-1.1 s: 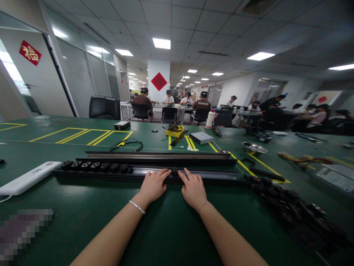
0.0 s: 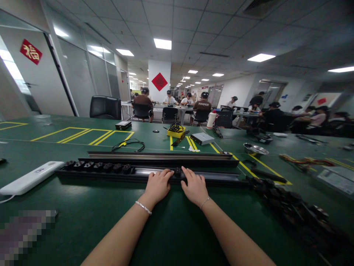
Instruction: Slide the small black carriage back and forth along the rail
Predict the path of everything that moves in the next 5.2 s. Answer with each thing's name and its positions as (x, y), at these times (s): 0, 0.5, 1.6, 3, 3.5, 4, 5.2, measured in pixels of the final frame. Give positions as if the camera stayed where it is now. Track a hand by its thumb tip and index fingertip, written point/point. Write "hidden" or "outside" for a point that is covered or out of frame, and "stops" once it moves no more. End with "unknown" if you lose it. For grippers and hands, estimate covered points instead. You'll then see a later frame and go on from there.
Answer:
right hand: (183, 181)/(182, 167) (177, 175)/(179, 168) (178, 174)/(179, 169) stops

